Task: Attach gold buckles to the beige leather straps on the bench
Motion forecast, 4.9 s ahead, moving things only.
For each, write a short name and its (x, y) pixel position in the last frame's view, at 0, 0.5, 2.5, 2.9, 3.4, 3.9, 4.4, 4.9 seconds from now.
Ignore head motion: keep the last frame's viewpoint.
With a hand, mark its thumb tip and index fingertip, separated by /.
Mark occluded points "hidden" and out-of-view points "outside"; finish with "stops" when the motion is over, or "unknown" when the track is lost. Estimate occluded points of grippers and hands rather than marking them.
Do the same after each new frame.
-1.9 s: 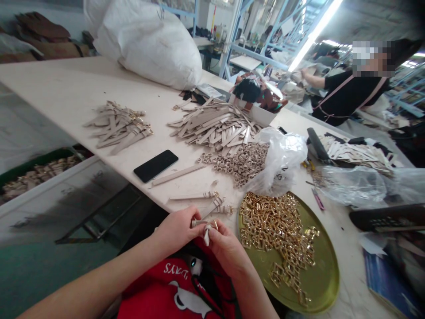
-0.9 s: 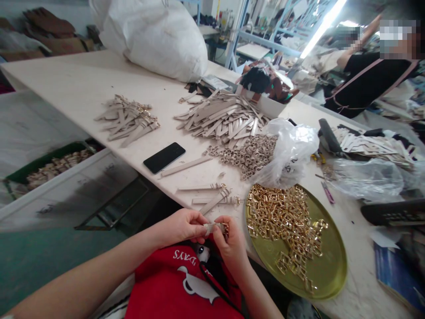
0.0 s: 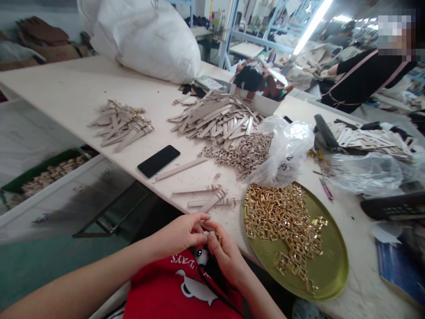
beige leather strap with gold buckle: (207, 233) (207, 203) hidden hidden hidden hidden hidden hidden
bunch of buckled beige straps: (207, 198) (201, 191) hidden hidden hidden hidden hidden hidden
beige leather strap: hidden hidden (198, 172) (191, 204) (193, 195) (201, 200) (212, 208) (213, 197)
small beige keeper loop: hidden hidden (217, 175) (217, 175) (215, 180) (217, 190) hidden hidden
left hand: (209, 239)/(213, 221) (206, 211)/(206, 187) (196, 176)/(196, 174) (205, 194)/(205, 191) (204, 189)/(205, 192) (203, 201)/(202, 209) (212, 208)/(213, 202) (212, 196)/(210, 208)
right hand: (212, 234)/(205, 224) (220, 195)/(223, 187) (223, 292)/(203, 279) (225, 178)/(220, 172) (215, 179)/(216, 178) (222, 191)/(223, 192) (206, 214)/(206, 208) (256, 190)/(253, 192)

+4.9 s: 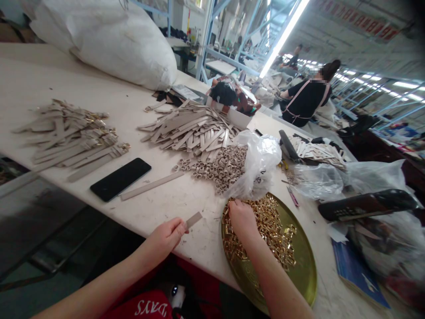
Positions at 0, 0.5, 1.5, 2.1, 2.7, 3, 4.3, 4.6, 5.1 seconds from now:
beige leather strap: (188, 224) (185, 234) (180, 256) (185, 247) (187, 248) (188, 249) (189, 218) (185, 215) (182, 221)
gold buckle: hidden (201, 235) (190, 246) (184, 247) (185, 249) (185, 250) hidden hidden hidden
left hand: (187, 224)/(185, 237) (205, 233)/(200, 237) (180, 263)/(179, 274) (187, 249)/(181, 256) (189, 253)/(186, 258) (189, 257)/(184, 265) (191, 217)/(189, 223) (187, 213)/(184, 219) (183, 223)/(181, 227)
right hand: (234, 208)/(231, 210) (209, 242)/(200, 235) (192, 252)/(193, 243) (194, 246)/(190, 250) (197, 244)/(193, 250) (193, 249)/(190, 252) (212, 191)/(212, 194) (209, 189)/(208, 191) (196, 218)/(198, 217)

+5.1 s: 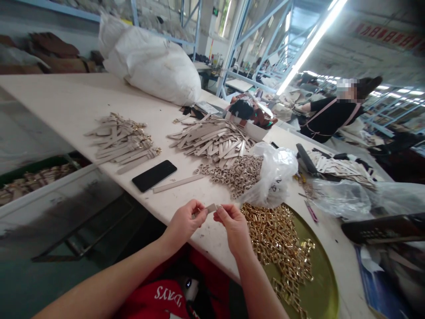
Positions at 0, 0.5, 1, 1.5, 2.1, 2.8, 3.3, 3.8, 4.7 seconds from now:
beige leather strap: (207, 210) (208, 223) (205, 220) (204, 229) (205, 244) (201, 250) (194, 213) (183, 203) (182, 203)
beige leather strap: (178, 183) (178, 183) (178, 183) (178, 183) (178, 183) (178, 183) (178, 183) (182, 183) (187, 250)
gold buckle: hidden hidden (201, 220) (211, 228) (219, 233) (215, 250) (209, 221) (204, 200) (204, 200)
left hand: (209, 211)/(205, 215) (209, 224)/(205, 230) (207, 223)/(211, 217) (209, 226)/(204, 223) (207, 253)/(211, 246) (205, 251)/(203, 253) (197, 216)/(197, 205) (194, 178)/(192, 179) (210, 225)/(214, 229)
right hand: (219, 209)/(219, 210) (217, 222)/(218, 221) (216, 220)/(216, 221) (211, 228)/(206, 228) (214, 237)/(217, 238) (204, 248)/(204, 246) (200, 212)/(196, 208) (202, 201)/(203, 196) (227, 200)/(226, 202)

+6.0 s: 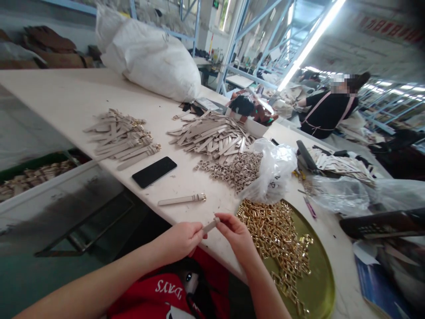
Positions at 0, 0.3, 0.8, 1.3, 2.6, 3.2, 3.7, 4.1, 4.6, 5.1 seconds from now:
beige leather strap: (201, 231) (205, 235) (208, 218) (211, 218) (206, 228) (208, 223) (213, 228) (211, 234) (210, 236) (214, 234)
gold buckle: hidden hidden hidden hidden (216, 221) (212, 221) (210, 225) (209, 236) (207, 238) (208, 232)
left hand: (208, 232)/(205, 244) (212, 230)/(211, 218) (211, 215)/(208, 225) (219, 218)/(215, 225) (209, 230)/(205, 241) (211, 225)/(206, 237) (212, 230)/(208, 241) (211, 236)/(206, 245) (208, 241)/(204, 252) (212, 234)/(206, 245)
right hand: (218, 224)/(216, 217) (207, 239)/(209, 231) (244, 210)/(242, 209) (244, 212)/(241, 212) (222, 217)/(223, 219) (217, 218)/(217, 221) (214, 227)/(214, 230) (215, 233)/(212, 236) (217, 236)/(216, 239) (215, 236)/(213, 236)

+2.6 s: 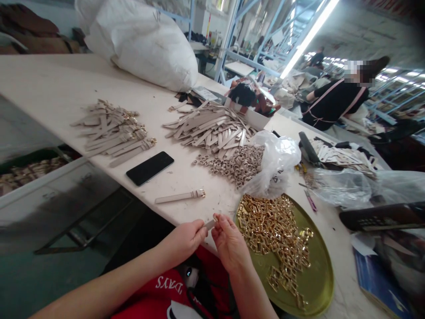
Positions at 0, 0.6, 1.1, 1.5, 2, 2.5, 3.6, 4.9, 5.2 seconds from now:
beige leather strap: (205, 228) (207, 222) (212, 228) (211, 235) (210, 237) (213, 234) (207, 198) (207, 221) (209, 220)
gold buckle: (216, 220) (212, 220) (210, 224) (209, 237) (207, 239) (207, 232) hidden (201, 220) (207, 220)
left hand: (208, 229)/(204, 241) (210, 224)/(206, 236) (212, 230)/(207, 241) (211, 237)/(205, 246) (208, 241)/(203, 254) (212, 235)/(205, 245) (208, 198)/(206, 205) (204, 226)/(209, 222) (205, 220)/(205, 215)
right hand: (222, 216)/(223, 217) (217, 217)/(217, 220) (214, 227)/(214, 230) (215, 233)/(212, 236) (217, 237)/(216, 239) (214, 236)/(212, 236) (217, 193)/(214, 197) (212, 219)/(213, 222) (226, 214)/(213, 221)

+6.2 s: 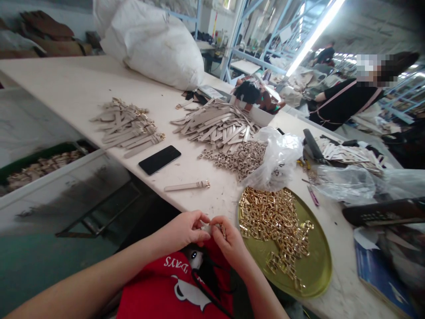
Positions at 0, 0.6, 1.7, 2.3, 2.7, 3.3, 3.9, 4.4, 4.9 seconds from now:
beige leather strap: (207, 229) (208, 230) (205, 217) (205, 217) (206, 217) (205, 195) (196, 188) hidden hidden
gold buckle: (222, 230) (222, 233) (214, 215) hidden hidden hidden (205, 187) hidden hidden
left hand: (210, 236)/(211, 226) (209, 237)/(213, 227) (204, 223)/(199, 228) (201, 220)/(197, 229) (202, 221)/(199, 228) (204, 198)/(199, 202) (197, 191)/(194, 187) unknown
right hand: (214, 228)/(210, 228) (214, 229)/(211, 229) (210, 217)/(207, 208) (208, 217)/(206, 207) (211, 213)/(207, 206) (210, 193)/(208, 191) (211, 187)/(210, 188) (208, 176)/(208, 167) (222, 192)/(223, 181)

